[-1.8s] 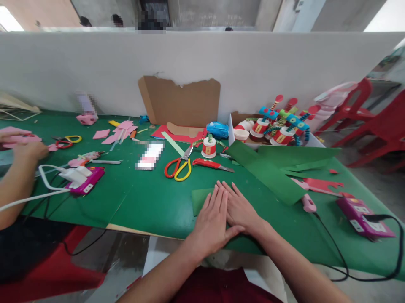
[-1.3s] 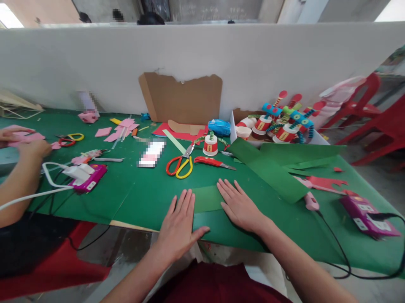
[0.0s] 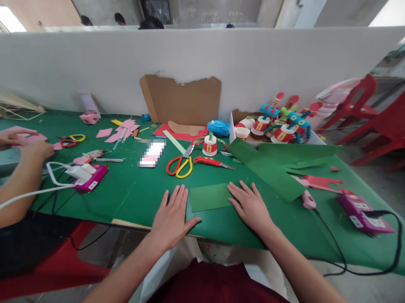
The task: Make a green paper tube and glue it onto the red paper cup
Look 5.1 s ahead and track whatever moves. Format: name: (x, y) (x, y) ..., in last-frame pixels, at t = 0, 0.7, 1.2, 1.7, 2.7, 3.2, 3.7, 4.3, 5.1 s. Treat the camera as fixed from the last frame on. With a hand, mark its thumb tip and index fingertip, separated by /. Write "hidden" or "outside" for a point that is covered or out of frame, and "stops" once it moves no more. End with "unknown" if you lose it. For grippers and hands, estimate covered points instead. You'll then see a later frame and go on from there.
green paper rectangle: (212, 197) (212, 197) (222, 182) (231, 167) (215, 147) (226, 152) (252, 148) (255, 146) (255, 151)
red and yellow scissors: (183, 162) (183, 162) (183, 162) (183, 162) (183, 162) (183, 162) (186, 162) (176, 141) (219, 189)
left hand: (199, 215)/(188, 189) (190, 211)/(199, 201) (200, 179)/(205, 181) (186, 156)/(182, 156) (202, 151)/(197, 149) (216, 163)/(211, 164) (184, 166)/(181, 160) (183, 145)/(177, 136) (222, 193)/(239, 184)
right hand: (230, 197)/(225, 186) (222, 189)/(222, 181) (201, 182)/(200, 167) (230, 159)/(224, 156) (243, 145)/(235, 148) (223, 160)/(224, 152) (233, 152)/(237, 158) (242, 146)/(246, 155) (245, 148)/(247, 153)

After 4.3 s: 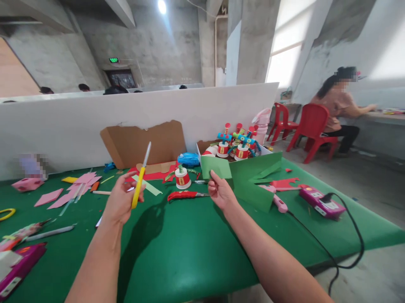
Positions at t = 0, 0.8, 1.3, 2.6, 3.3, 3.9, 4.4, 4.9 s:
green paper rectangle: (216, 167) (220, 171) (219, 171) (215, 171) hidden hidden (208, 174) (206, 174)
red and yellow scissors: (139, 181) (191, 217) (190, 217) (194, 218) (191, 214) stops
left hand: (149, 184)/(143, 176) (198, 224)/(215, 207) (198, 223)/(214, 208) (207, 212)/(216, 205) (205, 210)/(212, 207) (205, 206)/(211, 215) (205, 207)/(207, 225) (203, 206)/(210, 201)

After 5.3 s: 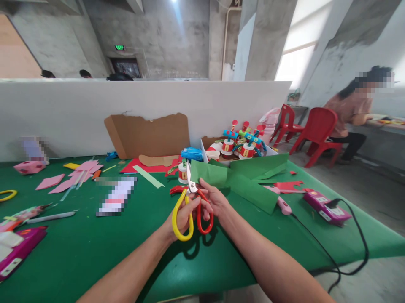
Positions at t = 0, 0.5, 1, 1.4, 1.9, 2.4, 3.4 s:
green paper rectangle: (209, 173) (210, 173) (208, 173) (209, 174) (191, 194) (190, 210) (194, 215)
red and yellow scissors: (192, 203) (192, 203) (191, 201) (190, 201) (145, 189) (156, 202) (148, 200)
green paper offcut: hidden hidden hidden hidden hidden (206, 224) (216, 178)
left hand: (204, 196)/(211, 192) (204, 196)/(210, 196) (202, 195)/(207, 191) (202, 194)/(208, 194) (143, 191)/(141, 187) (165, 188)/(164, 184) (191, 230)/(194, 225)
right hand: (199, 180)/(192, 191) (199, 178)/(196, 184) (198, 179)/(192, 190) (198, 180)/(196, 185) (193, 206)/(188, 188) (196, 209)/(212, 203) (224, 174)/(224, 170)

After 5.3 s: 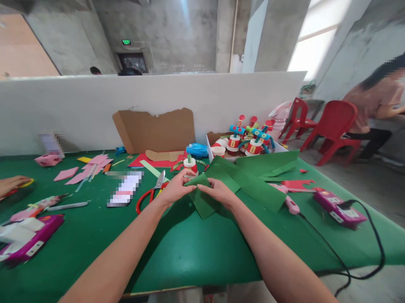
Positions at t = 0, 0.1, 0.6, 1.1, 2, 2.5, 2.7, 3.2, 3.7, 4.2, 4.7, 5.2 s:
green paper rectangle: (204, 197) (205, 194) (204, 181) (199, 183) (190, 173) (199, 177) (200, 178) (198, 178) (196, 177) (196, 177) (198, 180) (198, 182)
left hand: (198, 185)/(196, 176) (195, 178)/(193, 168) (197, 193)/(202, 193) (193, 181)/(189, 187) (187, 175)/(184, 181) (197, 184)/(193, 179) (193, 182)/(192, 180) (193, 180)/(191, 185) (189, 178)/(189, 181) (191, 180)/(189, 185) (193, 180)/(189, 189) (190, 177)/(187, 189)
right hand: (197, 184)/(199, 187) (200, 181)/(200, 181) (206, 175)/(205, 174) (208, 181)/(196, 174) (212, 171)/(207, 172) (204, 176)/(213, 185) (205, 176)/(215, 184) (203, 176)/(209, 185) (204, 179)/(207, 186) (204, 178)/(207, 184) (203, 179)/(206, 184) (203, 182)/(203, 185)

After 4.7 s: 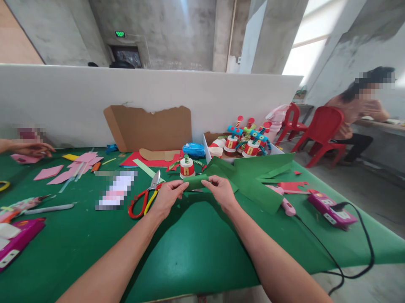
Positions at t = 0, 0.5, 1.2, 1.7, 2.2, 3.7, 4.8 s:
left hand: (191, 182)/(186, 191) (188, 179)/(184, 191) (185, 176)/(182, 188) (190, 181)/(189, 184) (187, 179)/(185, 186) (193, 184)/(188, 191) (191, 182)/(188, 189)

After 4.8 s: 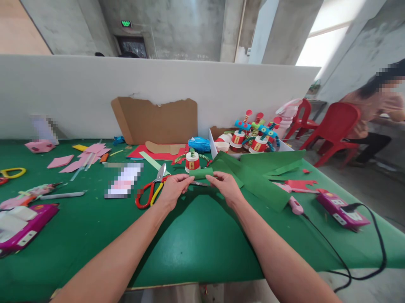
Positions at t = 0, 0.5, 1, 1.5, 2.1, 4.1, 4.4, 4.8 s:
green paper rectangle: (201, 173) (201, 173) (200, 170) (206, 174) (209, 172) (225, 176) (201, 193) (201, 196)
left hand: (197, 176)/(193, 183) (197, 176)/(194, 182) (196, 174)/(188, 183) (199, 178)/(189, 187) (201, 178)/(196, 184) (229, 170)/(229, 166) (194, 171)/(197, 169) (199, 185)/(202, 182)
right hand: (205, 175)/(207, 180) (206, 173)/(208, 179) (207, 173)/(211, 165) (200, 182)/(203, 160) (202, 176)/(205, 170) unknown

